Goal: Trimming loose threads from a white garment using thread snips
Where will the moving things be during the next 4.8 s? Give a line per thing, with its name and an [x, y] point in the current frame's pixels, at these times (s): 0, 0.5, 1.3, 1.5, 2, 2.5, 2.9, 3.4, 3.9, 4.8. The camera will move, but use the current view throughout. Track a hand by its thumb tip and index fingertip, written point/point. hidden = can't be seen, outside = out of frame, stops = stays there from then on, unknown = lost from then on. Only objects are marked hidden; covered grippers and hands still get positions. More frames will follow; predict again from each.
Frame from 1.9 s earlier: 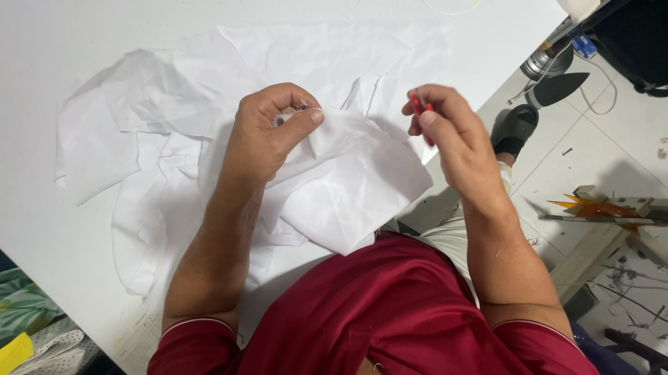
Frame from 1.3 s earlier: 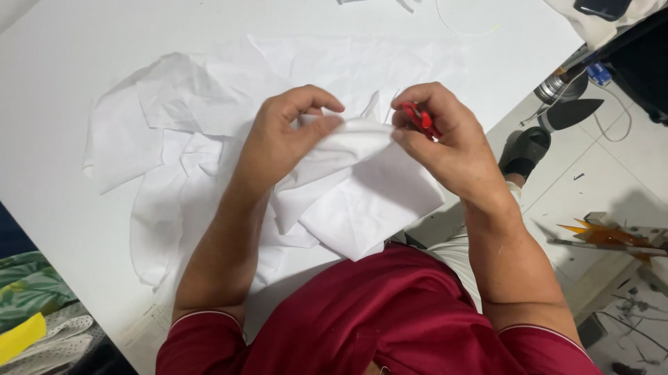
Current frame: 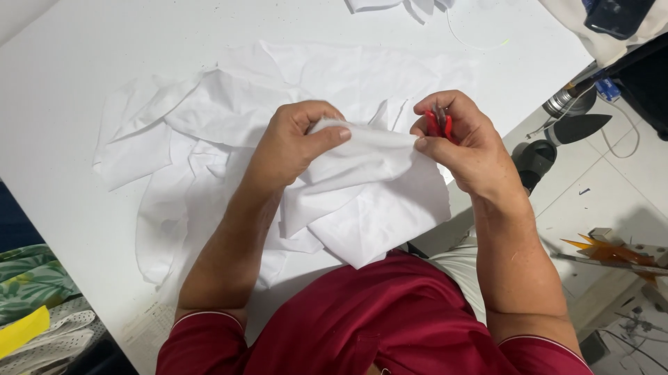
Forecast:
red thread snips: [439, 123] [421, 126] [398, 102] [411, 92] [421, 112] [409, 118] [401, 120] [397, 120] stops
left hand: [348, 137]/[345, 132] [356, 136]/[355, 136] [360, 136]/[362, 132] [352, 132]/[347, 125] stops
right hand: [419, 144]/[416, 109] [395, 146]/[393, 119] [370, 118]/[370, 99] [385, 104]/[382, 87] [412, 125]/[403, 99] [401, 124]/[391, 107] [393, 127]/[382, 116] [389, 127]/[378, 118] stops

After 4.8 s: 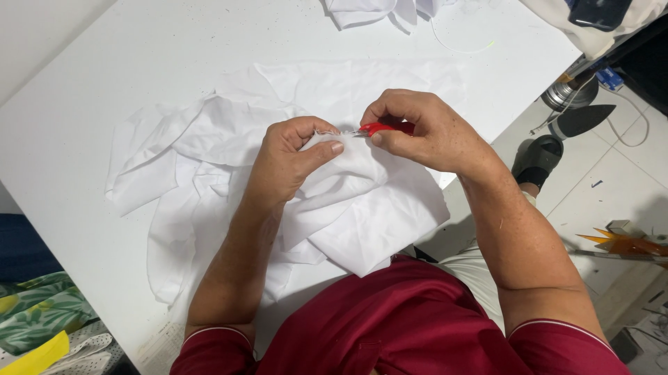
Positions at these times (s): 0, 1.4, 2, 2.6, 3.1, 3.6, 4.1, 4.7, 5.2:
red thread snips: [380, 129] [374, 130] [378, 127] [368, 130] [376, 130] [370, 135] [373, 133] [366, 137] [372, 136]
left hand: [340, 145]/[340, 136] [341, 143]/[342, 137] [339, 142]/[340, 137] [342, 142]/[344, 139] [341, 144]/[345, 141] [342, 147]/[346, 144] [344, 146]/[346, 145] [347, 148]/[348, 148] [349, 146]/[350, 150]
right hand: [373, 136]/[365, 129] [367, 135]/[360, 129] [371, 133]/[366, 127] [360, 137]/[354, 130] [369, 139]/[363, 128] [361, 143]/[356, 132] stops

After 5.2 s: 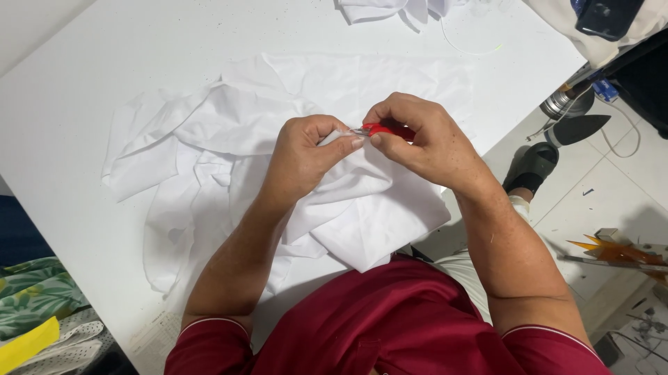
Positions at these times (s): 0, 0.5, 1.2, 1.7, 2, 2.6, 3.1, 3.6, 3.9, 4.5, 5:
red thread snips: [383, 130] [375, 132] [375, 131] [405, 127] [411, 130] [408, 121] [392, 124] [388, 125] [388, 125] [393, 125] [382, 127]
left hand: [358, 139]/[359, 143] [360, 142]/[354, 152] [360, 138]/[355, 149] [350, 144]/[339, 138] [352, 136]/[351, 133] stops
right hand: [373, 137]/[369, 128] [363, 139]/[359, 129] [363, 136]/[361, 129] [394, 138]/[388, 120] [401, 144]/[396, 126] [394, 132]/[385, 111] [385, 133]/[373, 118] [381, 133]/[370, 121] [380, 132]/[371, 120] [384, 135]/[378, 120] [375, 135]/[369, 124]

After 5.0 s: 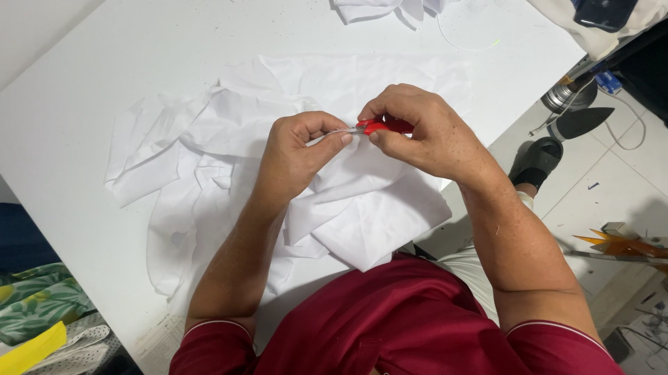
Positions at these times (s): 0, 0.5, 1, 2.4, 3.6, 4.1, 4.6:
red thread snips: [378, 126] [384, 126] [374, 129] [378, 130] [368, 136] [374, 113] [404, 135]
left hand: [346, 135]/[352, 132] [347, 134]/[352, 132] [349, 139]/[354, 135] [350, 141]/[353, 145] [350, 146]/[353, 150] [347, 144]/[353, 150] [328, 135]/[342, 129]
right hand: [371, 134]/[365, 123] [376, 135]/[369, 122] [366, 136]/[360, 125] [371, 138]/[366, 129] [360, 142]/[355, 133] [376, 115]/[365, 106] [378, 149]/[377, 150]

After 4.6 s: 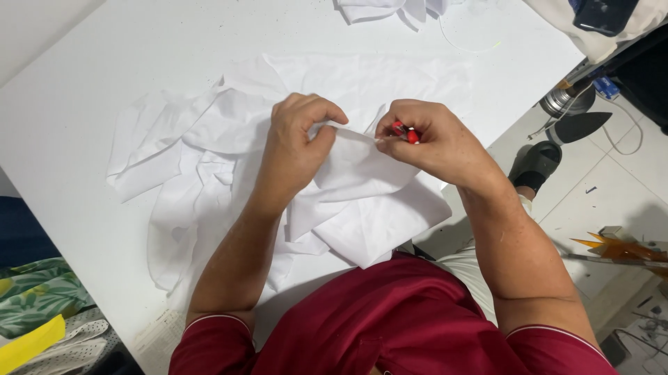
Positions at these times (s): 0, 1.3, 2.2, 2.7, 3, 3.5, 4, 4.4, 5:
red thread snips: [405, 132] [397, 116] [402, 110] [419, 118] [417, 100] [400, 107] [391, 110] [390, 114] [386, 116]
left hand: [330, 131]/[344, 126] [336, 125]/[346, 122] [349, 135]/[348, 127] [336, 125]/[341, 113] [331, 123]/[338, 114] [333, 125]/[339, 117] [335, 123]/[341, 119] stops
right hand: [379, 146]/[379, 147] [367, 127]/[367, 130] [373, 126]/[370, 124] [405, 123]/[401, 102] [409, 112]/[398, 89] [397, 116]/[378, 97] [390, 116]/[367, 105] [394, 119]/[370, 112] [385, 120]/[364, 117]

